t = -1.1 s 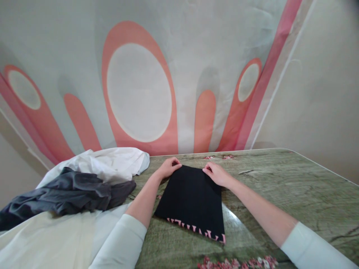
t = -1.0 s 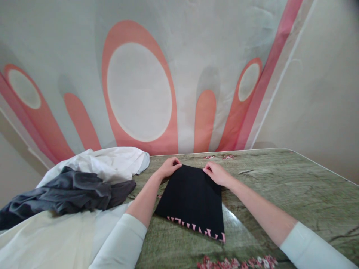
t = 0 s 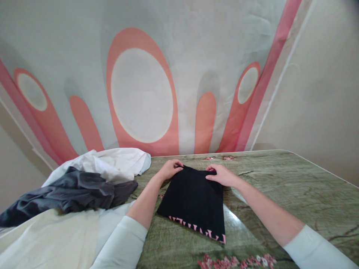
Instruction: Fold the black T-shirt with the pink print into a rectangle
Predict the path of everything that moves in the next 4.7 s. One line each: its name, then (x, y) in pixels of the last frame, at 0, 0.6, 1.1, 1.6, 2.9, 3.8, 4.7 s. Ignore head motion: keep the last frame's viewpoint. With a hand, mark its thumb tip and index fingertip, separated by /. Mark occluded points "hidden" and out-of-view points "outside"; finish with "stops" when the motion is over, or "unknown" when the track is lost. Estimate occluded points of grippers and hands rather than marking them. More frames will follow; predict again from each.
black T-shirt with pink print: (194, 200) (194, 199) (194, 199) (193, 197) (203, 212) (208, 200) (212, 209)
left hand: (182, 168)/(183, 168) (182, 166)/(181, 158) (183, 171)/(184, 158) (183, 163)/(183, 161) (212, 253)/(228, 231) outside/(224, 246) outside
right hand: (208, 177)/(206, 172) (209, 174)/(207, 171) (204, 177)/(202, 170) (208, 172)/(207, 171) (212, 179)/(215, 173) (210, 164)/(208, 157) outside/(257, 262)

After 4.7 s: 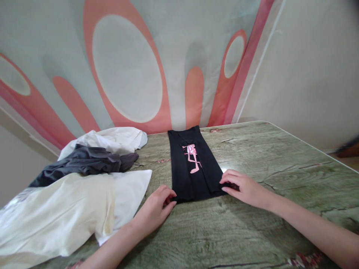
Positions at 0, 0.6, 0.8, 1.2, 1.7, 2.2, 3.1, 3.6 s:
left hand: (174, 201)/(177, 200) (173, 205)/(172, 204) (170, 204)/(171, 206) (166, 206)/(170, 205) (167, 206)/(170, 205) (167, 206)/(170, 205) (165, 199)/(170, 191) (174, 203)/(176, 192)
right hand: (225, 188)/(220, 185) (218, 187)/(217, 188) (193, 157)/(192, 158) (173, 133)/(173, 131) (170, 132)/(170, 133) (172, 130)/(174, 131) (174, 142)/(172, 138) (191, 174)/(186, 162)

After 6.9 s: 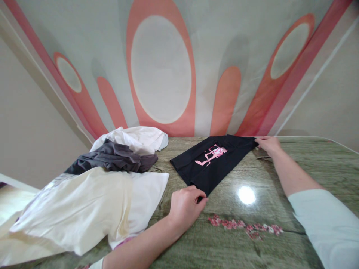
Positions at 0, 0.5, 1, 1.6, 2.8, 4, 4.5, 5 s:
left hand: (205, 199)/(206, 200) (196, 206)/(196, 208) (196, 203)/(196, 202) (197, 195)/(203, 193) (202, 175)/(201, 179) (200, 203)/(201, 205) (197, 203)/(199, 206) (184, 199)/(186, 196)

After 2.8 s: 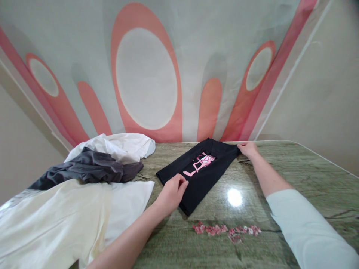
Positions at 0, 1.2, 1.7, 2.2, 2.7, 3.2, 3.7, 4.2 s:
left hand: (187, 183)/(186, 186) (185, 212)/(186, 214) (181, 212)/(183, 216) (168, 209)/(170, 205) (169, 189)/(172, 187) (171, 194)/(173, 193) (172, 193)/(172, 197) (168, 194)/(166, 201)
right hand: (238, 145)/(239, 148) (239, 147)/(240, 148) (240, 148)/(240, 147) (237, 145)/(238, 146) (231, 148)/(236, 151) (227, 148)/(232, 151) stops

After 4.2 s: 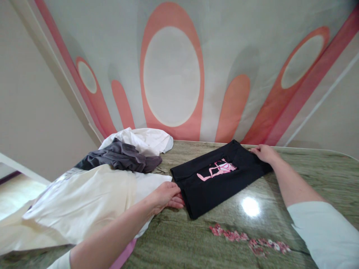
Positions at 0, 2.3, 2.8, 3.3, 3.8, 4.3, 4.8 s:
left hand: (186, 189)/(184, 195) (195, 211)/(192, 217) (193, 211)/(191, 215) (198, 210)/(193, 216) (193, 204)/(189, 205) (172, 177)/(171, 178) (173, 167)/(176, 166)
right hand: (250, 149)/(254, 153) (263, 159)/(271, 162) (269, 156)/(273, 161) (261, 157)/(267, 160) (255, 154)/(258, 157) (253, 152)/(254, 154) (253, 151)/(254, 153)

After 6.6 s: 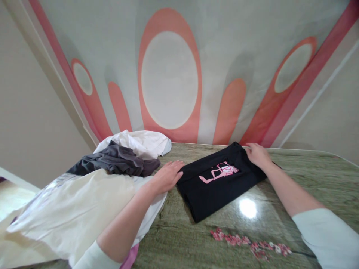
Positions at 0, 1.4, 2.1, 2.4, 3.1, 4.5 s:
black T-shirt with pink print: (219, 176) (225, 183) (227, 188) stops
left hand: (181, 173)/(186, 165) (207, 203)/(212, 186) (229, 237)/(222, 207) (223, 182)/(223, 169) (219, 151)/(214, 145) (229, 164)/(232, 165)
right hand: (246, 148)/(246, 145) (216, 169)/(213, 157) (249, 206)/(235, 183) (239, 174)/(237, 161) (232, 182)/(232, 166) (231, 184)/(229, 168)

